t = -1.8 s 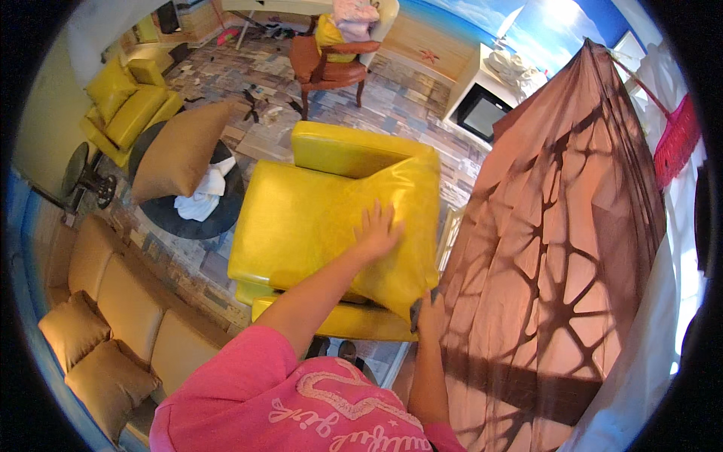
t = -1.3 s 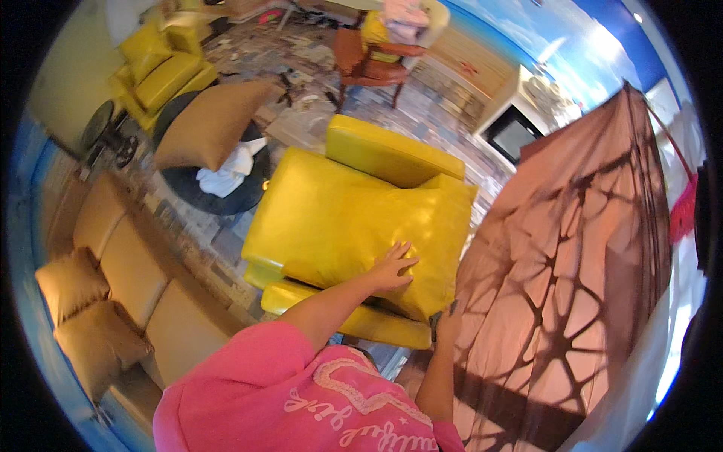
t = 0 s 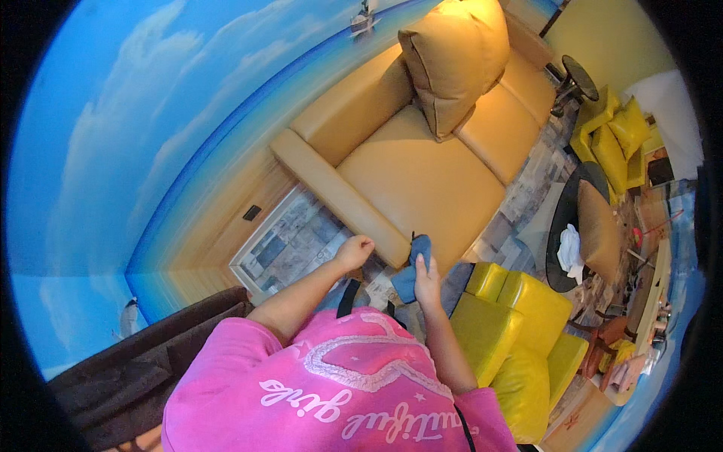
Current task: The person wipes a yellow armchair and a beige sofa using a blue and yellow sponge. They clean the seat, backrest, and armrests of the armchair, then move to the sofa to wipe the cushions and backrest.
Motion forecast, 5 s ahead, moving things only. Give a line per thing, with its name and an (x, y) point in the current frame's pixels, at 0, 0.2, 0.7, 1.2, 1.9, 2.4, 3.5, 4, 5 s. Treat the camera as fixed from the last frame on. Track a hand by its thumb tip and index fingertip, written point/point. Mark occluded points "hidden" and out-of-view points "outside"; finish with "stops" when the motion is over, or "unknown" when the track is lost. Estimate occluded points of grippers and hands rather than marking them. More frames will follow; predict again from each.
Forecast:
blue and yellow cleaning cloth: (412, 267) (388, 231) (344, 193) (379, 227) (292, 152) (322, 172) (346, 201) (357, 211) (368, 226)
left hand: (373, 245)/(370, 245) (363, 235)/(360, 232) (336, 212)/(320, 205) (323, 191)/(303, 193) (306, 191)/(298, 191) (333, 184)/(313, 174) (363, 201)/(350, 198) (366, 204)/(350, 200) (382, 217)/(364, 211)
right hand: (419, 256)/(419, 252) (378, 245)/(392, 224) (333, 217)/(328, 194) (377, 259)/(373, 237) (295, 178)/(286, 160) (321, 174)/(318, 168) (349, 209)/(343, 204) (364, 226)/(357, 215) (374, 243)/(369, 233)

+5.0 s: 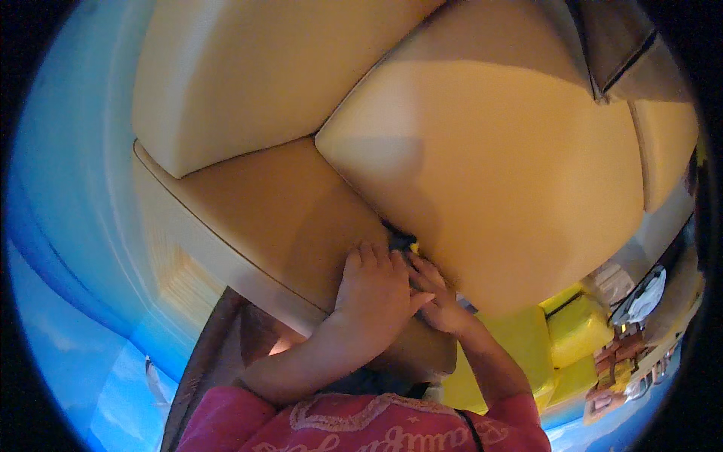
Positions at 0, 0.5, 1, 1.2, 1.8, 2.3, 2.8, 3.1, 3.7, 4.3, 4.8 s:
blue and yellow cleaning cloth: (403, 245) (353, 147) (358, 134) (412, 86) (506, 14) (516, 51) (476, 149) (506, 109) (447, 156) (526, 208) (529, 155)
left hand: (425, 296)/(392, 257) (425, 228)/(379, 163) (446, 184)/(407, 110) (446, 162)/(411, 93) (494, 92)/(459, 46) (501, 123)/(467, 61) (474, 182)/(497, 135) (472, 180)/(483, 116) (445, 228)/(436, 169) (500, 223)/(475, 165) (508, 207)/(477, 160)
right hand: (408, 293)/(403, 262) (358, 196)/(339, 164) (368, 175)/(360, 144) (399, 136)/(391, 103) (486, 43)/(489, 9) (490, 99)/(495, 58) (443, 204)/(453, 163) (457, 150)/(479, 113) (419, 214)/(425, 179) (485, 227)/(502, 203) (495, 212)/(508, 175)

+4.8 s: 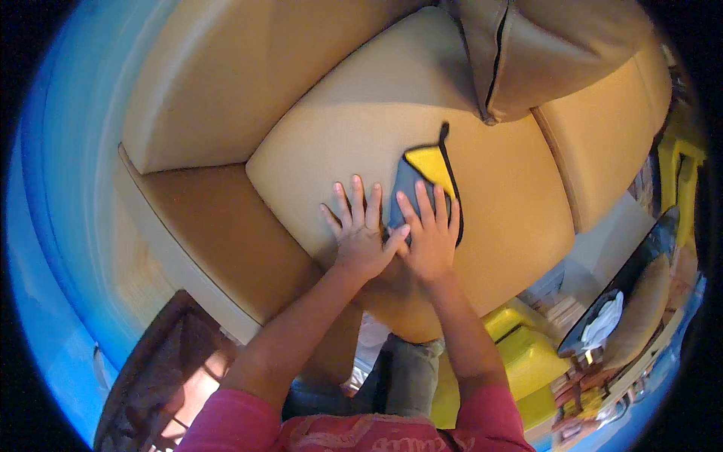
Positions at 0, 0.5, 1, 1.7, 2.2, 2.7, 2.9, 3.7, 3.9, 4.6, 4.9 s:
blue and yellow cleaning cloth: (424, 181) (428, 119) (456, 145) (611, 138) hidden (464, 374) (519, 342) (411, 334) (530, 304) (525, 259) (308, 313)
beige leather pillow: (537, 51) (537, 51) (537, 51) hidden hidden (450, 259) (403, 247) (461, 305) (452, 299) (388, 297) (389, 274)
left hand: (404, 228)/(373, 187) (437, 191)/(416, 155) (454, 217)/(439, 179) unknown
right hand: (393, 234)/(401, 198) (414, 172)/(406, 138) (435, 191)/(434, 160) (616, 172)/(619, 126) unknown

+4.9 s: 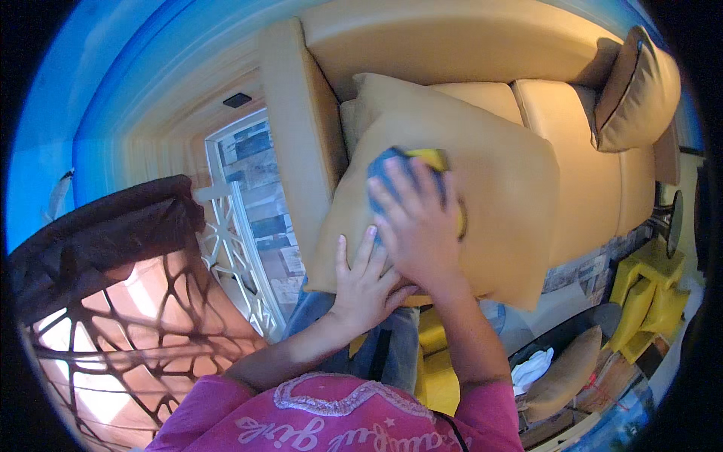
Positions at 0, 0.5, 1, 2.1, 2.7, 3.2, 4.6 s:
blue and yellow cleaning cloth: (409, 181) (394, 121) (491, 159) (505, 161) (446, 162) (502, 170) (570, 302)
beige leather pillow: (441, 198) (437, 193) (436, 193) (440, 213) (454, 214) (444, 218) (471, 239)
left hand: (408, 291)/(409, 254) (415, 300)/(422, 260) (440, 277)/(434, 232) (463, 300)/(451, 252) (497, 273)/(487, 229) (477, 264)/(482, 220) (528, 334)/(531, 249)
right hand: (383, 219)/(380, 182) (363, 151)/(370, 115) (467, 177)/(483, 145) (481, 173)/(499, 141) (439, 176)/(438, 148) (501, 179)/(499, 159) (569, 315)/(568, 278)

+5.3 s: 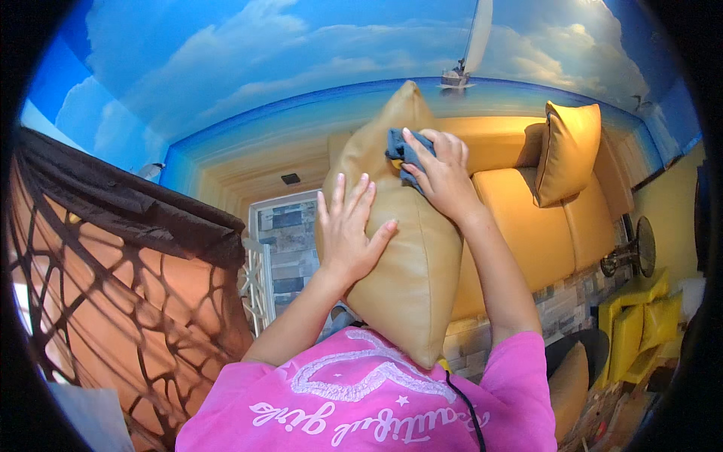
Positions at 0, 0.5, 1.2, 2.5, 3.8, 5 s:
blue and yellow cleaning cloth: (409, 154) (324, 265) (264, 295) (311, 214) (242, 183) (424, 204)
beige leather pillow: (395, 226) (297, 215) (280, 222) (274, 226) (260, 229) (346, 234)
left hand: (388, 223)/(373, 185) (268, 227)/(263, 196) (241, 269)/(215, 243) (244, 230)/(213, 224) (242, 239)/(219, 222) (291, 237)/(273, 222)
right hand: (409, 170)/(407, 136) (327, 294)/(314, 260) (268, 321)/(252, 307) (311, 234)/(306, 211) (246, 202)/(236, 187) (422, 213)/(429, 200)

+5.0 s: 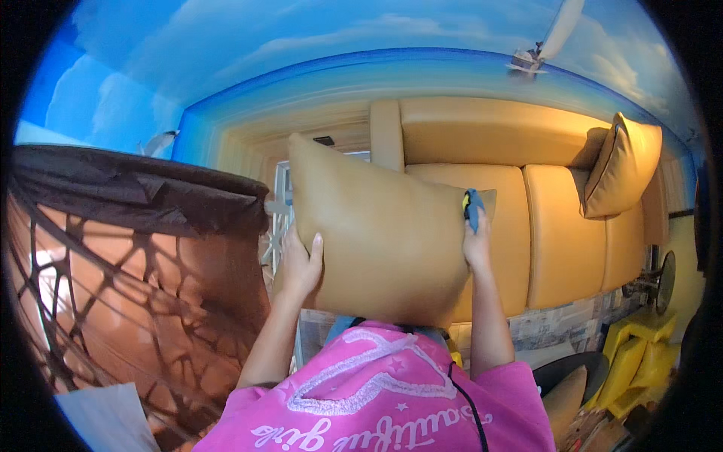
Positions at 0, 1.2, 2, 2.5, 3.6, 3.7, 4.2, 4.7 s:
blue and yellow cleaning cloth: (472, 208) (418, 187) (429, 214) (407, 205) (442, 205) (430, 215) (463, 173) (458, 200)
left hand: (319, 240)/(298, 219) (422, 258)/(394, 227) (413, 238)/(396, 198) (403, 255)/(395, 215) (390, 248)/(376, 213) (392, 251)/(373, 210) (385, 254)/(365, 209) (386, 243)/(367, 200)
right hand: (469, 218)/(478, 203) (423, 202)/(421, 197) (428, 235)/(429, 220) (410, 226)/(407, 207) (428, 230)/(435, 208) (424, 240)/(429, 217) (452, 188)/(458, 174) (440, 222)/(446, 202)

